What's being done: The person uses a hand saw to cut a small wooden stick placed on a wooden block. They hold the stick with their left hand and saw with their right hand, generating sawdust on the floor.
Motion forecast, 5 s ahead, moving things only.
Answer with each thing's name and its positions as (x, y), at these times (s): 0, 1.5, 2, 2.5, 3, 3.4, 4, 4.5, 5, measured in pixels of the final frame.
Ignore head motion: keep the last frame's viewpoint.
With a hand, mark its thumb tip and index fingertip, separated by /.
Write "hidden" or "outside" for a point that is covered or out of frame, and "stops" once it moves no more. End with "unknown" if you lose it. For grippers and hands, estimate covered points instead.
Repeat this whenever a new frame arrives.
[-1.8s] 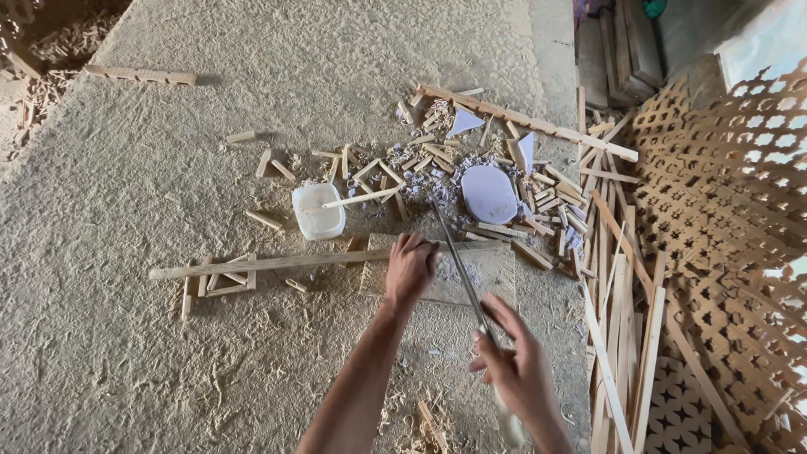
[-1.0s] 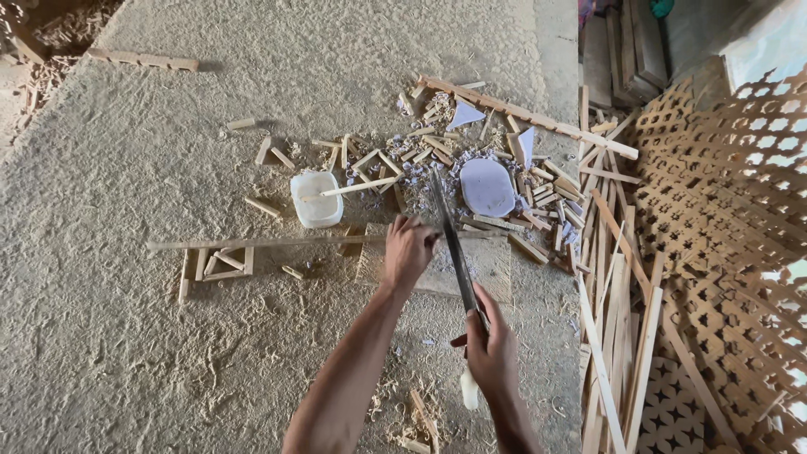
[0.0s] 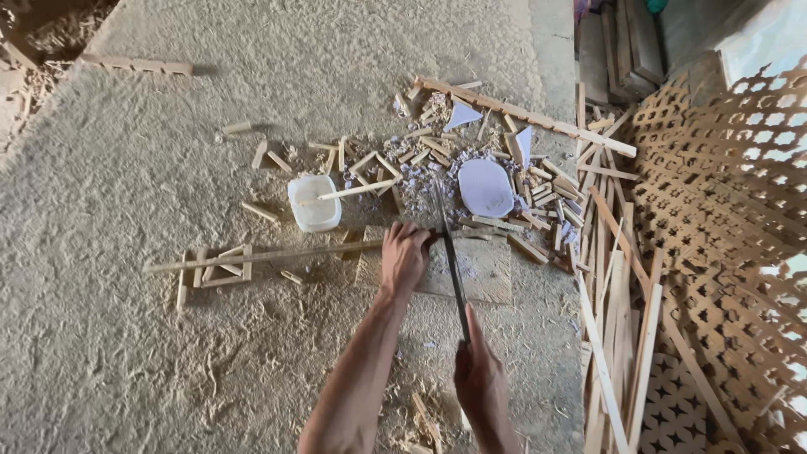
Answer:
hand saw with white handle: (458, 288) (459, 281) (460, 293) (466, 309) (482, 317) (465, 298) (461, 293) (467, 301) (480, 310)
right hand: (462, 345)/(474, 311) (463, 321)/(473, 289) (466, 345)/(475, 313) (467, 376)/(492, 334) (489, 357)/(505, 308) (470, 343)/(488, 310) (469, 341)/(474, 304) (478, 364)/(486, 328) (495, 367)/(517, 318)

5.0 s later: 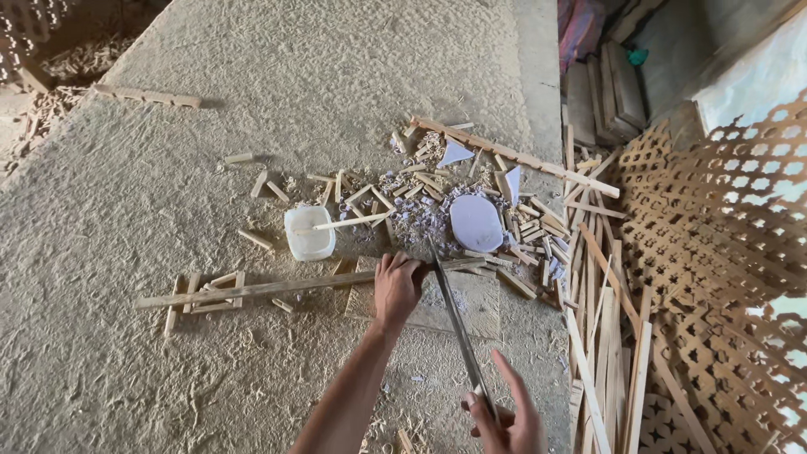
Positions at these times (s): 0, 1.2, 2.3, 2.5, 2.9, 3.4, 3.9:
hand saw with white handle: (464, 343) (502, 354) (444, 297) (444, 301) (452, 340) (475, 353) (494, 325)
left hand: (429, 268)/(424, 267) (423, 271)/(421, 276) (420, 265)/(419, 264) (422, 272)/(419, 264) (424, 274)/(419, 270) (424, 270)/(419, 273) (424, 281)/(422, 284)
right hand: (476, 402)/(500, 352) (524, 404)/(537, 345) (452, 329)/(455, 295) (454, 336)/(457, 307) (463, 406)/(470, 370) (483, 413)/(509, 350) (520, 375)/(529, 315)

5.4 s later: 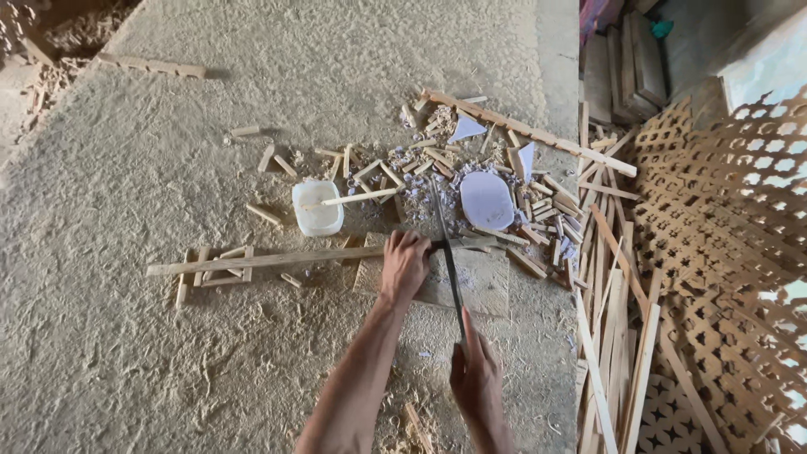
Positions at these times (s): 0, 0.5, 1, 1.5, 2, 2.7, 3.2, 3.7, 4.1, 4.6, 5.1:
hand saw with white handle: (455, 290) (459, 301) (465, 301) (463, 289) (454, 276) (451, 273) (456, 279) stops
left hand: (434, 255)/(427, 245) (442, 267)/(445, 251) (439, 248)/(436, 254) (443, 254)/(434, 251) (439, 247)/(432, 248) (432, 249)/(432, 243) (436, 252)/(435, 245) stops
right hand: (459, 345)/(469, 312) (461, 361)/(475, 327) (455, 346)/(474, 302) (460, 333)/(481, 300) (450, 321)/(465, 285) (450, 309)/(462, 280) (452, 321)/(468, 287) (449, 316)/(468, 284) (448, 313)/(467, 284) (453, 336)/(467, 318) (458, 325)/(474, 305)

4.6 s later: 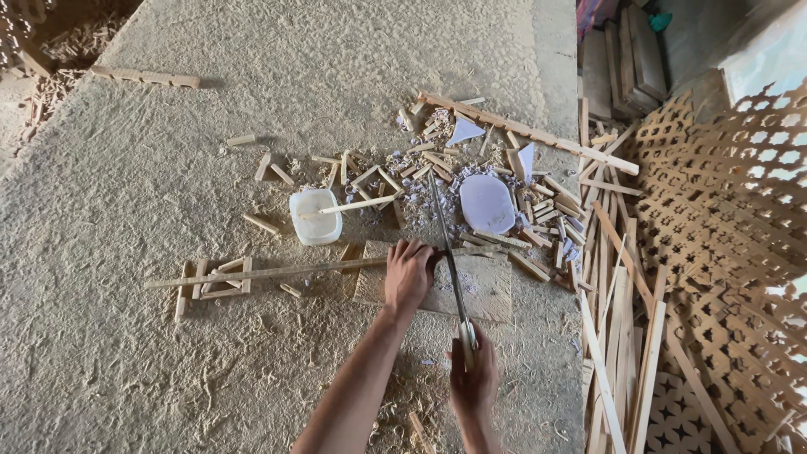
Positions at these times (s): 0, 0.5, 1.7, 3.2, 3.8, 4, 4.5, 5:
hand saw with white handle: (456, 288) (459, 285) (474, 291) (457, 283) (461, 295) stops
right hand: (457, 344)/(471, 325) (461, 333)/(477, 312) (473, 323)/(487, 294) (463, 332)/(468, 296) (458, 337)/(471, 312) (457, 332)/(471, 309) (458, 330)/(476, 306) (462, 348)/(478, 327)

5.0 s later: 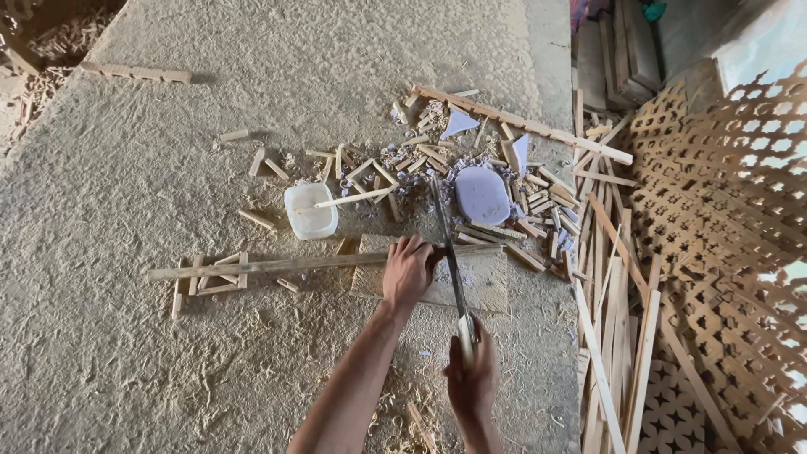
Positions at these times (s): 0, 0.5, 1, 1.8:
hand saw with white handle: (458, 290) (476, 278) (473, 286) (468, 284)
right hand: (458, 339)/(475, 318) (475, 315)/(492, 286) (472, 321)/(488, 294) (466, 319)/(476, 294)

